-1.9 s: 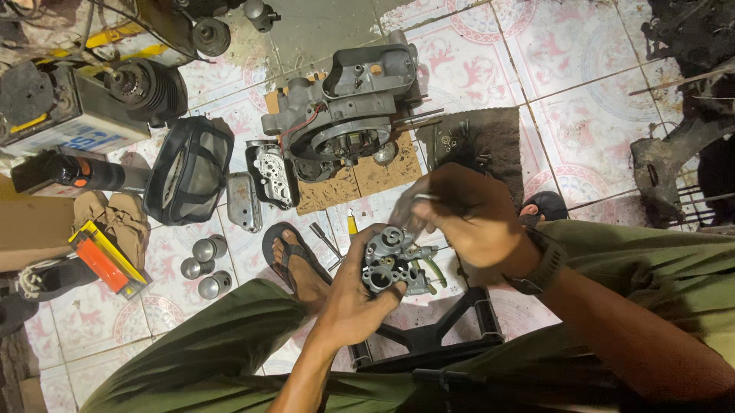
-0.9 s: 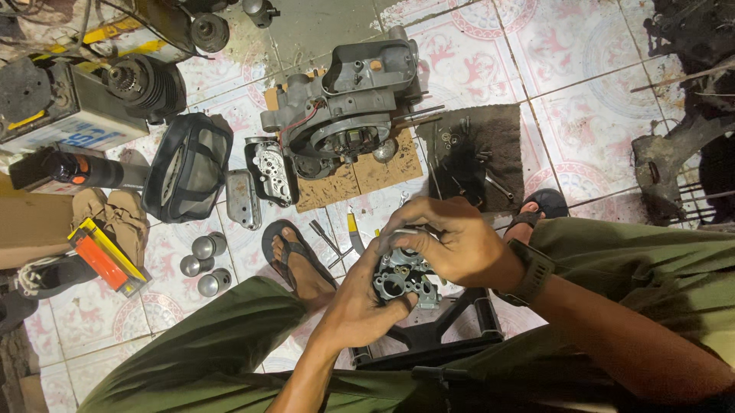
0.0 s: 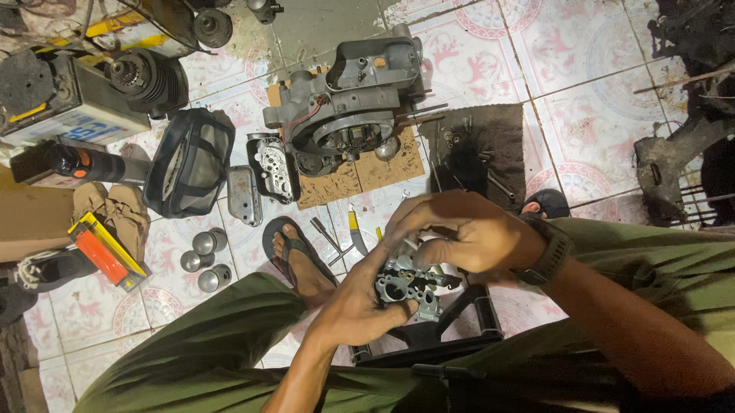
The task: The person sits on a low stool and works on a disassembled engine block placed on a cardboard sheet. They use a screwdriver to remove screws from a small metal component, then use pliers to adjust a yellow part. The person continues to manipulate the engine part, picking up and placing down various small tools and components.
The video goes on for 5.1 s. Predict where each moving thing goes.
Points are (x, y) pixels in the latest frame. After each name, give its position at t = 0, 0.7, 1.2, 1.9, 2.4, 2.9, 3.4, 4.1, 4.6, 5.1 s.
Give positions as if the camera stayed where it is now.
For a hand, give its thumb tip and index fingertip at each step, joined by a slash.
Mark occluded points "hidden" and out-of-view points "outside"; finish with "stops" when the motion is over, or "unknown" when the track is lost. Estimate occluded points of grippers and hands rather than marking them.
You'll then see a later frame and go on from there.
left hand: (409, 307)/(407, 230) (414, 301)/(411, 243) (415, 305)/(417, 251) (414, 301)/(412, 234) (418, 311)/(417, 234) (415, 300)/(412, 236) (416, 310)/(417, 233) (413, 304)/(409, 259) (417, 312)/(421, 252) (414, 306)/(414, 257)
right hand: (412, 263)/(396, 241) (402, 255)/(414, 238) (416, 270)/(404, 251) (391, 246)/(406, 234) (422, 270)/(402, 264) (408, 249)/(391, 222) (408, 273)/(418, 258) (410, 258)/(405, 241) (416, 278)/(396, 260) (409, 265)/(390, 239)

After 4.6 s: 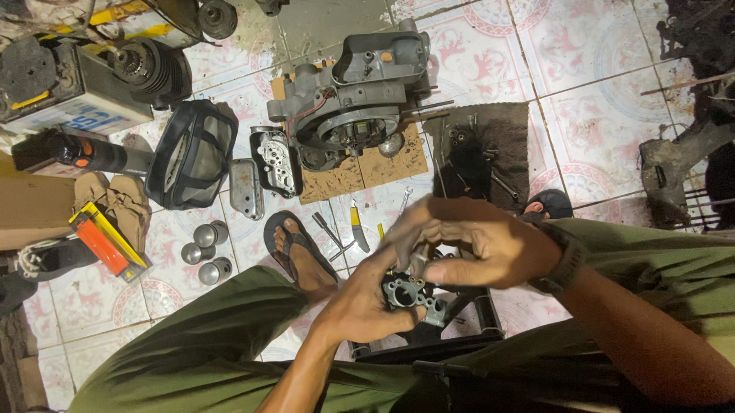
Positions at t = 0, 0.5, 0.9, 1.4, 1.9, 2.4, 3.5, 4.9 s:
grey metal carburetor: (412, 287) (410, 283) (411, 284) (415, 281) (417, 285) (415, 280) (397, 258) (396, 253)
short screwdriver with black and orange handle: (419, 255) (408, 243) (422, 255) (421, 248) (421, 240) (422, 244) (431, 227) (449, 206)
left hand: (420, 309)/(426, 249) (417, 303)/(419, 254) (418, 303)/(417, 225) (424, 303)/(425, 242) (418, 315)/(419, 246) (427, 303)/(420, 236) (418, 280)/(397, 219) (411, 278)/(393, 219)
right hand: (422, 275)/(402, 257) (415, 261)/(396, 235) (400, 256)/(424, 259) (405, 230)/(432, 243) (409, 260)/(413, 240) (411, 246)/(423, 242) (420, 236)/(425, 236) (423, 206)/(438, 211)

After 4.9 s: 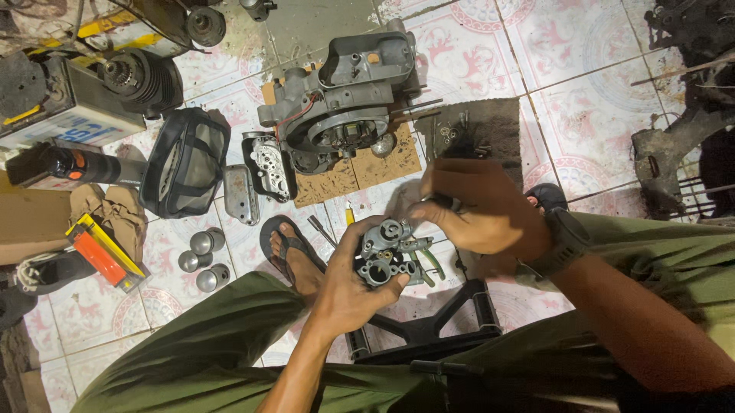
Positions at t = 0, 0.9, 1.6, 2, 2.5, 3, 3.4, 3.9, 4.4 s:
grey metal carburetor: (387, 252) (385, 246) (380, 237) (383, 235) (392, 238) (384, 240) (387, 234) (410, 230) (448, 200)
short screwdriver with black and orange handle: (434, 204) (424, 207) (454, 164) (458, 180) hidden hidden hidden hidden hidden
left hand: (403, 277)/(384, 218) (407, 263)/(373, 213) (399, 254)/(369, 200) (400, 255)/(372, 198) (404, 261)/(377, 200) (401, 260)/(369, 198) (402, 260)/(366, 194) (388, 284)/(372, 231) (295, 244)/(297, 223)
right hand: (408, 206)/(424, 210) (406, 192)/(431, 209) (447, 169)/(453, 174) (454, 189)/(460, 185) (426, 197)/(403, 156) (408, 265)/(374, 206) (404, 259)/(379, 204) (422, 259)/(395, 213) (444, 215)/(458, 171)

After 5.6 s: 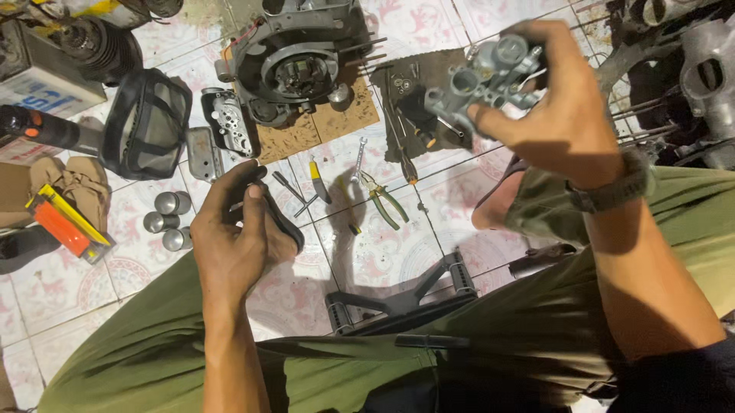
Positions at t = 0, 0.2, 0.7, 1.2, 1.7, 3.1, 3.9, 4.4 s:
grey metal carburetor: (487, 80) (506, 68) (385, 131) (348, 165) (347, 185) (351, 192) (385, 168) (378, 164)
open metal housing with perforated plate: (230, 122) (230, 122) (230, 122) (230, 122) (230, 122) (230, 122) (240, 130) (244, 134)
left hand: (254, 187)/(256, 166) (261, 196)/(261, 172) (368, 246)/(364, 230) (354, 244)/(328, 212) (328, 222)/(330, 203) (314, 207)/(331, 229) (255, 160)/(259, 175) (256, 162)/(258, 173)
right hand: (476, 110)/(514, 37) (494, 98)/(532, 25) (391, 157)/(399, 95) (355, 188)/(351, 126) (357, 211)/(346, 156) (357, 219)/(343, 167) (387, 195)/(393, 147) (377, 186)/(383, 140)

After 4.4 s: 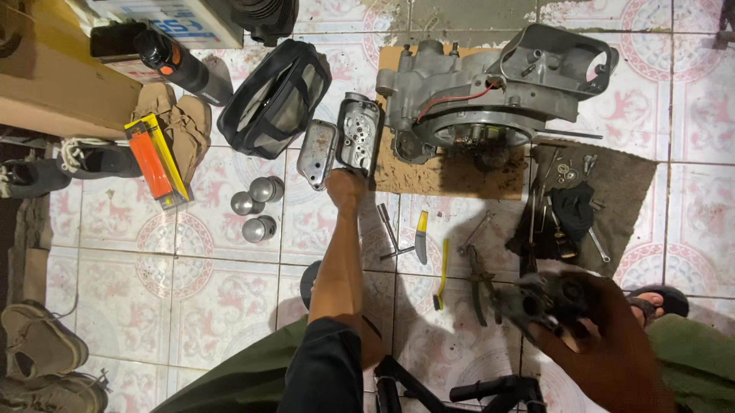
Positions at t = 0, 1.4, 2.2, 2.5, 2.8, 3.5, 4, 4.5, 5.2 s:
grey metal carburetor: (542, 303) (496, 274) (499, 275) (502, 276) (503, 273) (503, 274) (501, 274) (504, 274) (690, 332)
open metal housing with perforated plate: (359, 135) (316, 139) (324, 132) (320, 130) (313, 131) (321, 128) (309, 131) stops
flat oblong metal cover: (317, 153) hidden hidden hidden hidden (340, 133) (333, 148) stops
left hand: (357, 169)/(353, 180) (302, 171)/(306, 185) (319, 167)/(305, 181) (313, 166)/(315, 178) (304, 163)/(306, 176) (310, 163)/(308, 174) (301, 165)/(300, 179) (301, 160)/(294, 175) outside/(695, 214)
right hand: (529, 329)/(561, 277) (486, 298)/(512, 250) (491, 299)/(518, 253) (495, 301)/(521, 256) (495, 299)/(524, 253) (494, 300)/(521, 257) (494, 300)/(521, 255) (495, 300)/(523, 255) (658, 382)/outside

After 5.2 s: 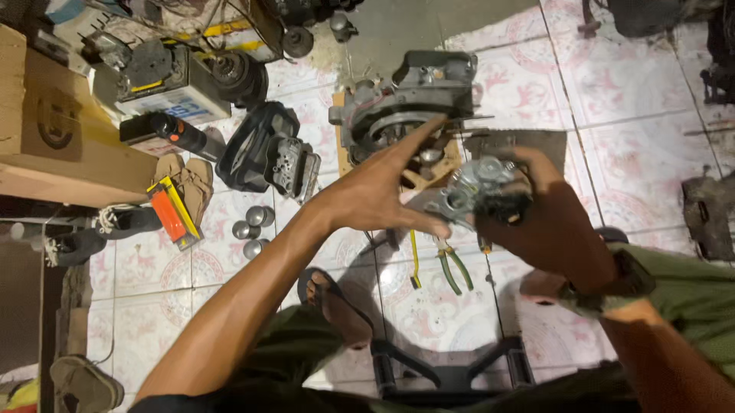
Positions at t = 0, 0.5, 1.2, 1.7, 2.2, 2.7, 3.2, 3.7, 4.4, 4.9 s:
grey metal carburetor: (480, 192) (461, 177) (462, 133) (499, 140) (499, 96) (496, 88) (510, 80) (514, 107) (469, 148) (437, 169)
left hand: (446, 235)/(440, 118) (462, 214)/(458, 138) (460, 163)/(452, 101) (391, 66)/(386, 67) (389, 86)/(391, 94) (384, 80)/(390, 95) (388, 76)/(391, 84) (375, 57)/(368, 51) (471, 183)/(459, 124) (450, 188)/(436, 145)
right hand: (472, 227)/(495, 159) (457, 209)/(473, 144) (469, 166)/(472, 104) (498, 166)/(520, 125) (496, 118)/(525, 73) (491, 110)/(520, 71) (510, 93)/(544, 52) (505, 123)/(530, 87) (469, 170)/(478, 115) (534, 143)/(534, 134)

